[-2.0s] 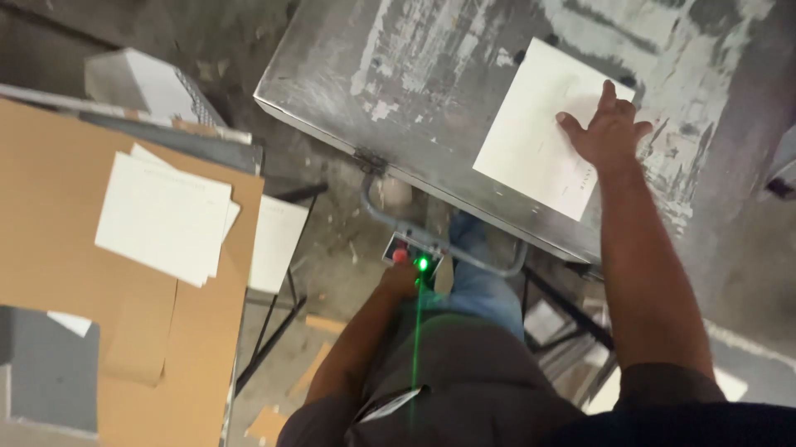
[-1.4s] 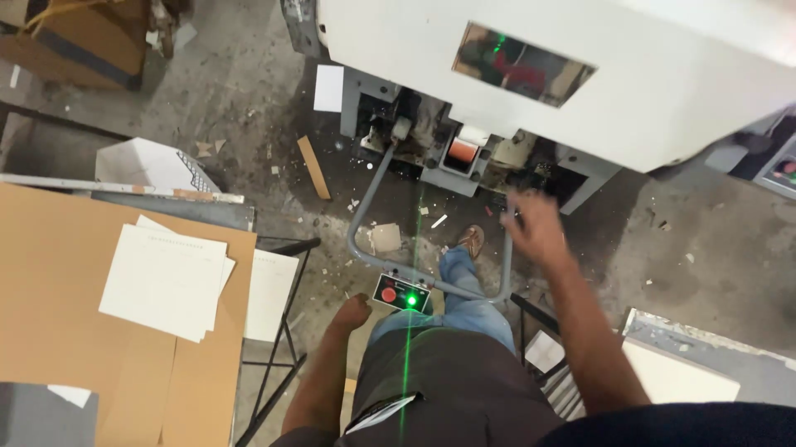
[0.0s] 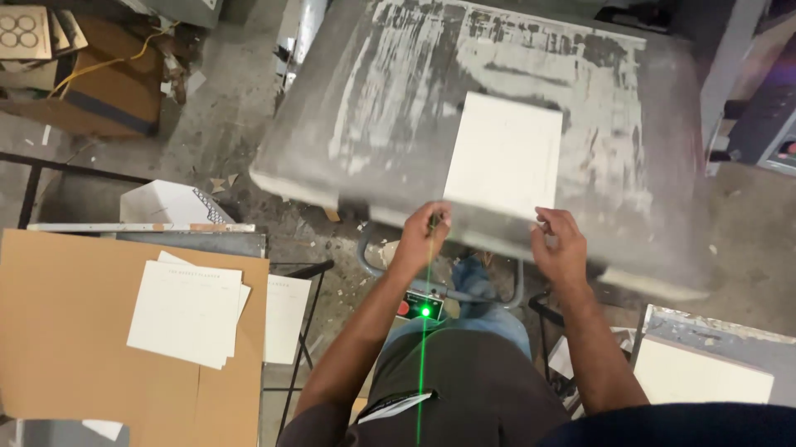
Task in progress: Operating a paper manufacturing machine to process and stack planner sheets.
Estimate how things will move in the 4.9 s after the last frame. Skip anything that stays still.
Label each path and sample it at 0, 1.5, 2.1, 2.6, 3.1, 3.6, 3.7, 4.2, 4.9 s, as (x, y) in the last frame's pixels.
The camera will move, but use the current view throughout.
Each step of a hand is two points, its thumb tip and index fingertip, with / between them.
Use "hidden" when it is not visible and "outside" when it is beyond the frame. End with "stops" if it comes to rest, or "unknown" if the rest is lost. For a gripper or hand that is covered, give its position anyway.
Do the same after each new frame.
white planner sheet: (504, 156) (494, 192) (396, 216) (192, 302) (179, 328) stops
white planner sheet: (700, 379) (700, 379) (700, 379) (700, 379) (700, 379) (700, 379) (700, 379) (705, 412) (703, 409)
left hand: (449, 222)/(449, 209) (447, 208)/(447, 206) (357, 271)/(356, 260) (218, 348)/(208, 348) (253, 324)/(226, 324) (382, 339)/(383, 327) (376, 335)/(377, 325) (372, 343)/(371, 333) (368, 336)/(367, 327)
right hand: (532, 226)/(536, 212) (535, 230)/(547, 224) (501, 274)/(505, 258) (480, 269)/(483, 254) (530, 293)/(531, 283) (630, 367)/(668, 361) (629, 374)/(678, 369) (641, 391)/(671, 372) (642, 392)/(669, 370)

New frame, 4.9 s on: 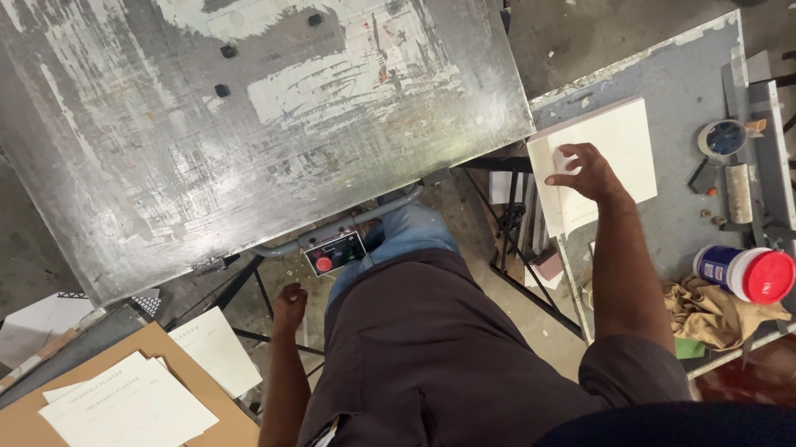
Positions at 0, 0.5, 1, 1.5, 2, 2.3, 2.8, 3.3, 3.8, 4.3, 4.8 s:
white planner sheet: (599, 165) (604, 162) (634, 67) (292, 112) (263, 115) (261, 115) (276, 112) (280, 110) (284, 115) (295, 115) (301, 113)
left hand: (303, 291)/(299, 283) (303, 287)/(298, 279) (302, 277)/(299, 270) (309, 284)/(303, 277) (316, 289)/(311, 281) (319, 279)/(318, 271) (333, 270)/(333, 263) (351, 257)/(352, 253) (273, 196)/(267, 195) (276, 188)/(274, 183) (273, 187)/(270, 181)
right hand: (547, 183)/(563, 147) (547, 174)/(564, 169) (590, 130)/(583, 139) (304, 176)/(298, 172) (284, 182)/(272, 175) (282, 182)/(270, 177) (297, 187)/(272, 165) (295, 187)/(273, 162) (295, 190)/(276, 162) (334, 162)/(342, 123) (363, 145)/(373, 127)

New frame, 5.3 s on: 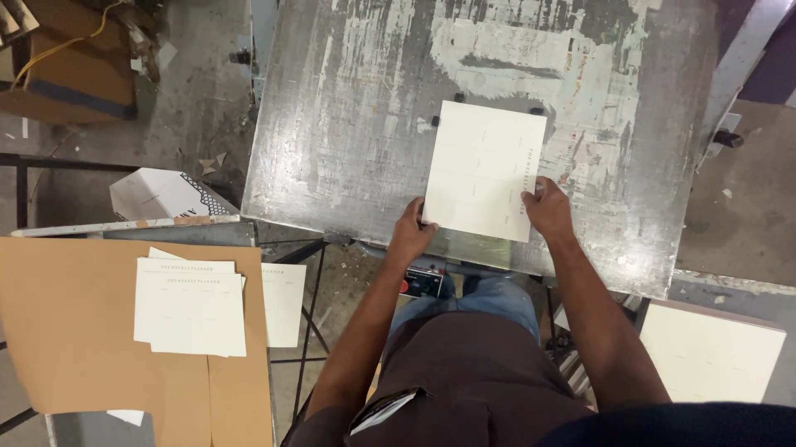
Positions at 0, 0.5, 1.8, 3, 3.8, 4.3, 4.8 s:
white planner sheet: (484, 170) (483, 172) (488, 161) (439, 174) (382, 182) (407, 184) (407, 184)
left hand: (434, 224)/(421, 197) (432, 226)/(422, 198) (443, 149)/(449, 119) (419, 213)/(424, 201) (421, 306)/(417, 288) (407, 303)/(406, 295) (373, 314)/(372, 307)
right hand: (524, 194)/(534, 181) (524, 192)/(533, 182) (521, 192)/(536, 174) (486, 185)/(506, 150) (477, 166)/(488, 137) unknown

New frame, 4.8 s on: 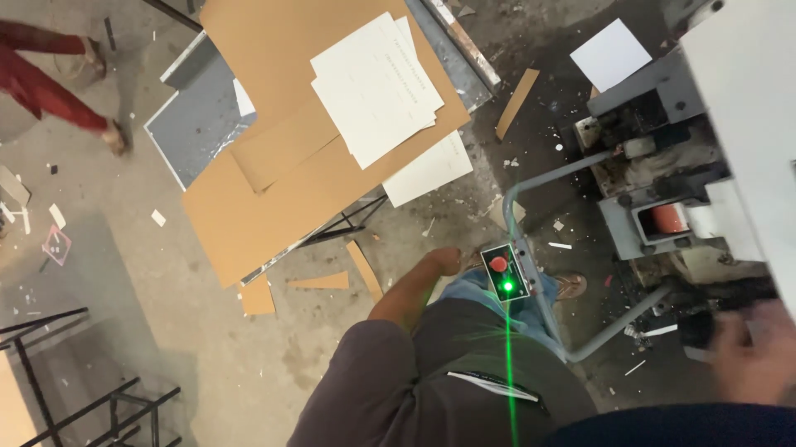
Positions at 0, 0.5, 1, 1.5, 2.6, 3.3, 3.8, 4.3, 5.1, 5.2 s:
white planner sheet: (743, 274) (743, 274) (743, 274) (743, 274) (743, 274) (745, 311) (733, 309) (731, 310) (685, 320) (683, 319)
left hand: (458, 266)/(458, 259) (473, 264)/(475, 255) (484, 262)/(486, 254) (484, 259)/(487, 251) (593, 276)/(590, 278) (623, 273)/(614, 256) (627, 268)/(609, 259) (638, 264)/(626, 258) (597, 285)/(596, 281) (591, 284)/(593, 279)
right hand: (697, 325)/(721, 329) (622, 379)/(632, 372) (640, 363)/(649, 351) (636, 324)/(643, 312) (689, 367)/(714, 368) (681, 374)/(691, 372) (682, 371)/(685, 368) (686, 375)/(689, 371) (648, 377)/(656, 370) (646, 377)/(656, 369)

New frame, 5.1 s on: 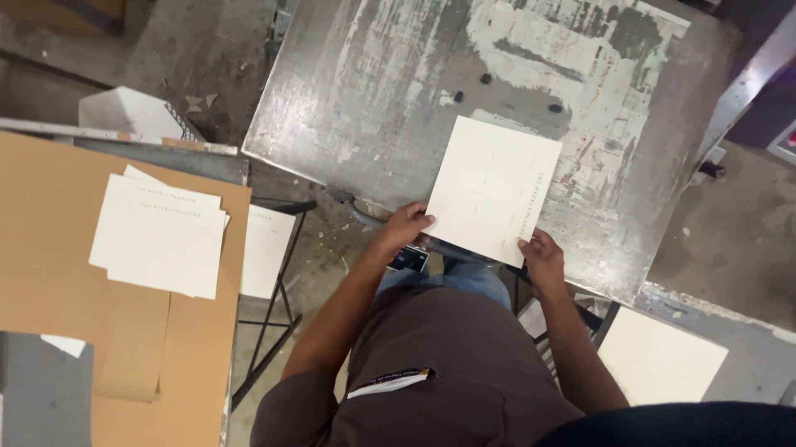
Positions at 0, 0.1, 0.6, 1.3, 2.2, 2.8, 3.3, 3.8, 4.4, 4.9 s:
white planner sheet: (491, 190) (487, 191) (433, 191) (271, 183) (161, 260) stops
white planner sheet: (662, 360) (662, 360) (662, 360) (662, 360) (662, 360) (662, 360) (663, 388) (663, 391) (670, 389) (753, 313)
left hand: (432, 218)/(434, 214) (428, 221)/(430, 215) (396, 223)/(397, 209) (276, 235)/(270, 225) (282, 255)/(267, 246) (354, 289)/(358, 279) (353, 289)/(354, 280) (347, 291)/(346, 282) (354, 289)/(354, 279) (410, 270)/(409, 267)
right hand: (521, 242)/(524, 231) (518, 244)/(521, 231) (492, 233)/(493, 218) (469, 228)/(470, 212) (503, 250)/(504, 241) (625, 355)/(651, 352) (605, 361)/(636, 351) (609, 366)/(631, 353) (617, 363)/(630, 364) (694, 358)/(692, 355)

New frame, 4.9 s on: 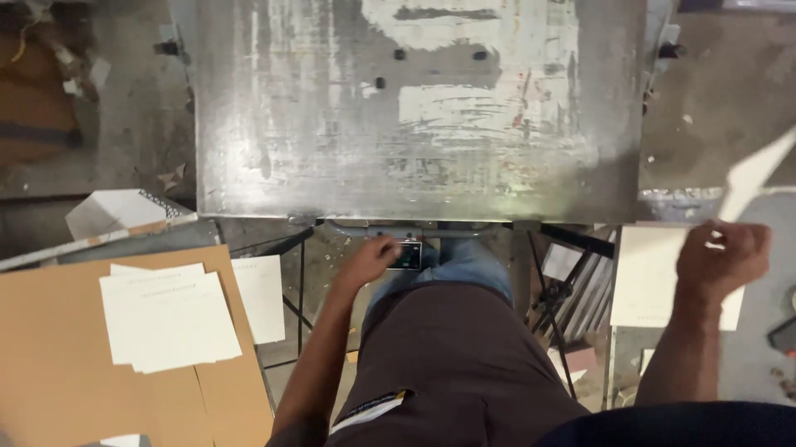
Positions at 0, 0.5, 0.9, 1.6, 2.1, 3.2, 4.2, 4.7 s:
white planner sheet: (759, 171) (459, 155) (437, 139) (441, 137) (441, 133) (438, 130) (438, 134) (439, 137)
left hand: (399, 251)/(399, 249) (429, 192)/(436, 192) (401, 185)/(413, 184) (401, 181)/(410, 180) (401, 193)/(387, 173) (383, 168)/(374, 144) (399, 144)/(397, 115) (402, 294)/(404, 291)
right hand: (713, 240)/(708, 239) (438, 211)/(441, 210) (441, 194)/(449, 175) (484, 168)/(495, 147) (487, 163)/(494, 145) (479, 142)/(493, 123) (474, 143)/(491, 116) (472, 151)/(484, 121)

